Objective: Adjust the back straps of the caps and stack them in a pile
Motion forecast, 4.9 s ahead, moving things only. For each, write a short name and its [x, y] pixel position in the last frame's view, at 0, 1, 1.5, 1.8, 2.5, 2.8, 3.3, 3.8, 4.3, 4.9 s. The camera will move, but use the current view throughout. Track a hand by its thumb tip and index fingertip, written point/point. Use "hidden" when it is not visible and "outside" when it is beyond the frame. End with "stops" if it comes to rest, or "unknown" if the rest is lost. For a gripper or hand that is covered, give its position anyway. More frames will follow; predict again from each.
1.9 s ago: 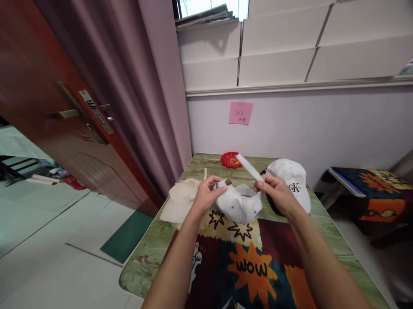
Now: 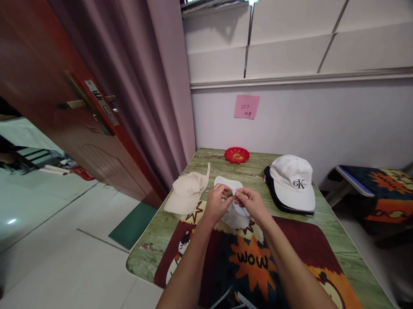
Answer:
left hand: [231, 199]/[232, 194] [218, 202]/[221, 197] [212, 200]/[217, 200] [220, 199]/[223, 195] [226, 196]/[229, 192] [227, 196]/[230, 192] [228, 196]/[232, 193] [227, 197]/[232, 193] [228, 198]/[233, 194] [231, 200]/[227, 193]

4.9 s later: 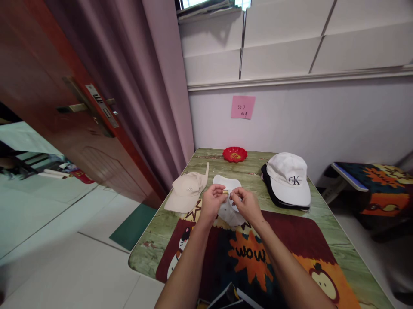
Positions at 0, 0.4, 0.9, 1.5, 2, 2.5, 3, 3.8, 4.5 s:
right hand: [232, 194]/[231, 198] [231, 196]/[230, 200] [231, 197]/[231, 200] [237, 196]/[237, 199] [237, 196]/[234, 199] [233, 196]/[232, 195] [236, 196]/[233, 200] [239, 200]/[241, 206] [240, 198]/[242, 205]

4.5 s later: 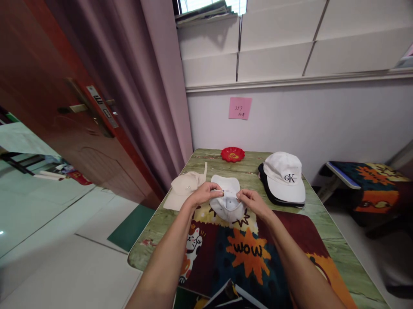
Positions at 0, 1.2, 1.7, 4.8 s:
white cap with small dark logo: [227, 200] [230, 195] [240, 217] [287, 178]
beige cap: [185, 188] [185, 188] [185, 188] [226, 217]
left hand: [224, 195]/[223, 195] [208, 184]/[211, 178] [218, 195]/[225, 196] [212, 187]/[215, 197]
right hand: [237, 195]/[239, 203] [254, 186]/[246, 184] [257, 185]/[249, 186] [242, 188]/[241, 182]

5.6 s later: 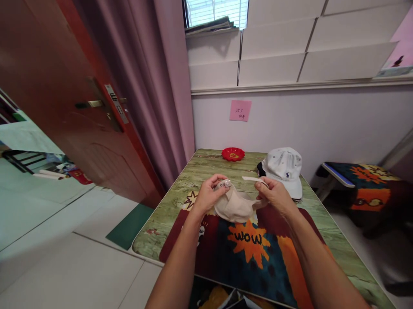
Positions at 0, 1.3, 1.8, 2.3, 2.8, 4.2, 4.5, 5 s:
left hand: [230, 189]/[228, 181] [227, 205]/[229, 205] [224, 199]/[225, 203] [226, 200]/[225, 204] [228, 201]/[226, 204] [233, 206]/[230, 209] [233, 205]/[228, 206] [236, 210]/[233, 206]
right hand: [253, 182]/[256, 191] [235, 198]/[238, 198] [237, 201]/[236, 202] [238, 202]/[235, 202] [238, 204]/[235, 205] [239, 205]/[238, 208] stops

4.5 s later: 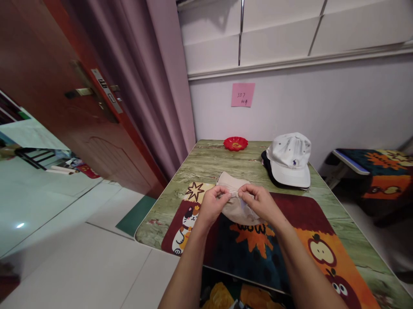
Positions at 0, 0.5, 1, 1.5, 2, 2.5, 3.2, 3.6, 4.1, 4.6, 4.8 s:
right hand: [240, 194]/[239, 199] [240, 195]/[240, 200] [237, 194]/[238, 199] [234, 192]/[234, 197] [235, 193]/[235, 197] [233, 193]/[236, 197] [242, 196]/[240, 199] [238, 197]/[237, 199] [239, 197]/[239, 203] [245, 204]/[244, 208] [248, 208]/[250, 213]

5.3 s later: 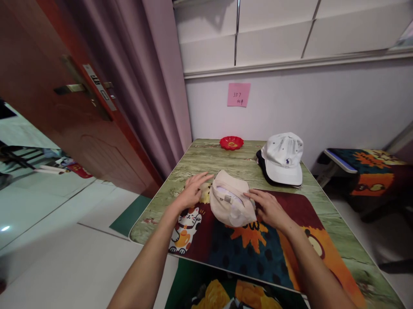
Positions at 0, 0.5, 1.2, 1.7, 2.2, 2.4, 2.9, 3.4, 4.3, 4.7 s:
beige cap: [232, 200] [237, 196] [253, 168] [285, 138] [281, 145] [277, 139] stops
left hand: [205, 191]/[216, 178] [204, 170]/[213, 166] [224, 173]/[232, 177] [232, 186]/[231, 187] [231, 185]/[231, 187] [231, 186]/[231, 188] stops
right hand: [259, 209]/[244, 196] [268, 179]/[261, 177] [277, 173]/[271, 166] [299, 154]/[300, 155] [297, 163]/[303, 162] [295, 143]/[320, 136] [267, 152]/[283, 138] [270, 155]/[276, 147] [266, 176]/[274, 162] [277, 180]/[281, 165]

